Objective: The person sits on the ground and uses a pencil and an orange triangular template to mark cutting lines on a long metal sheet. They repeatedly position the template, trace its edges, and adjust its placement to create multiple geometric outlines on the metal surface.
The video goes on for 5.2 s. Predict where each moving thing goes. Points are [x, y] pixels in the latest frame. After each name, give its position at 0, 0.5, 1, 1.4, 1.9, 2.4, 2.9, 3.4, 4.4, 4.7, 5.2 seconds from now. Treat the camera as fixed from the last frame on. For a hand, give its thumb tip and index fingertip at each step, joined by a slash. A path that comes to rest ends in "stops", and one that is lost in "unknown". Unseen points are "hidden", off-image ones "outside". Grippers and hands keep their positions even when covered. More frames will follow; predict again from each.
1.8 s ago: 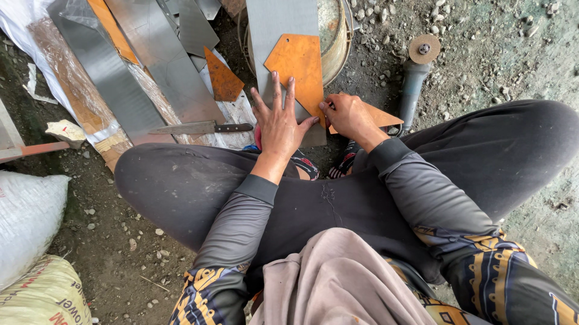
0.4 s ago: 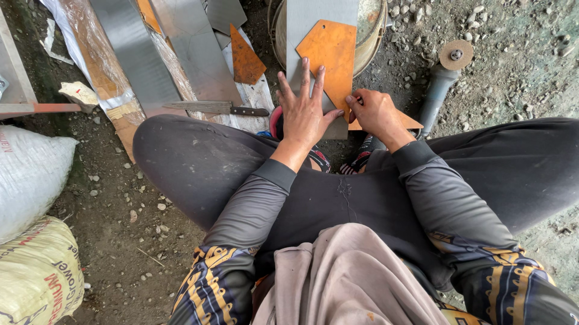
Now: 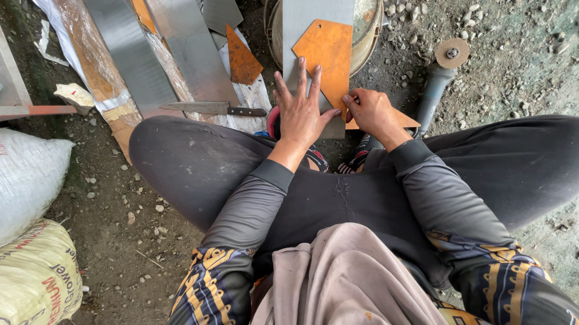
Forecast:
yellow pencil: hidden hidden hidden hidden hidden [374, 123] [335, 150] [339, 163] outside outside outside
left hand: [338, 114]/[318, 65] [338, 114]/[319, 66] [334, 101]/[321, 69] [334, 93]/[319, 72] [332, 92]/[322, 56] [319, 82]/[319, 58] stops
right hand: [345, 97]/[348, 105] [345, 97]/[347, 106] [345, 98]/[348, 106] [345, 98]/[349, 108] [344, 101]/[347, 110] [396, 118]/[376, 116] [332, 159]/[332, 151] [331, 164]/[339, 162] outside outside outside

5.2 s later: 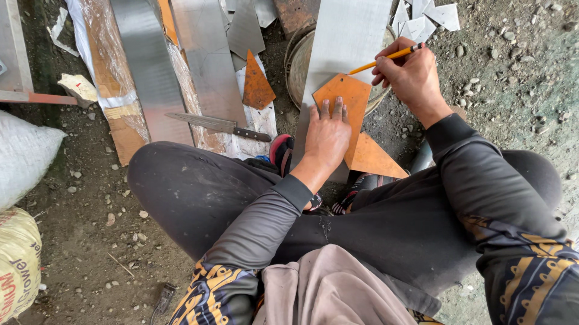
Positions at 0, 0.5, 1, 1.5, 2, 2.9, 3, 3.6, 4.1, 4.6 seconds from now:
large orange five-sided template: [349, 102] [347, 103] [346, 99] [347, 97] [349, 98] [348, 105] [350, 107] [376, 125] [405, 103] [350, 74]
yellow pencil: [386, 59] [405, 62] [328, 57] [326, 52] [325, 54] [392, 86] [380, 101] [406, 120] [475, 98] [375, 95]
long silver metal sheet: [344, 59] [344, 59] [344, 59] [344, 59] [344, 59] [344, 59] [344, 59] [367, 59] [370, 67] [378, 49]
left hand: [339, 129]/[340, 106] [339, 129]/[341, 105] [340, 124]/[339, 101] [340, 125]/[340, 101] [341, 124]/[340, 101] [344, 123]/[339, 98] [334, 112]/[319, 91] [326, 147]/[319, 147] [364, 129]/[348, 92] [338, 91]/[344, 88]
right hand: [380, 59]/[380, 60] [399, 62]/[399, 62] [326, 59]/[326, 61] [324, 54]/[325, 58] [323, 57]/[324, 59] [381, 85]/[389, 103] [368, 106]/[376, 119] [396, 131]/[404, 132] [419, 88]/[402, 85] [363, 94]/[377, 73]

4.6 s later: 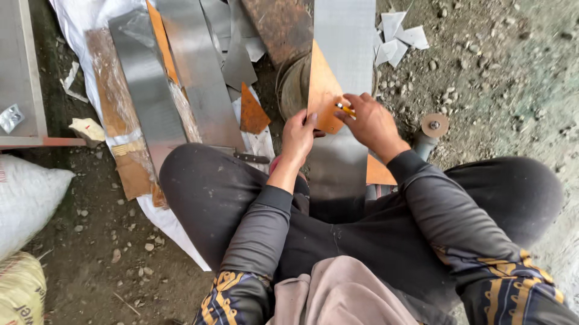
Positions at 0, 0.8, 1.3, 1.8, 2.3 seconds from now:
left hand: [315, 111]/[321, 108] [310, 127]/[306, 117] stops

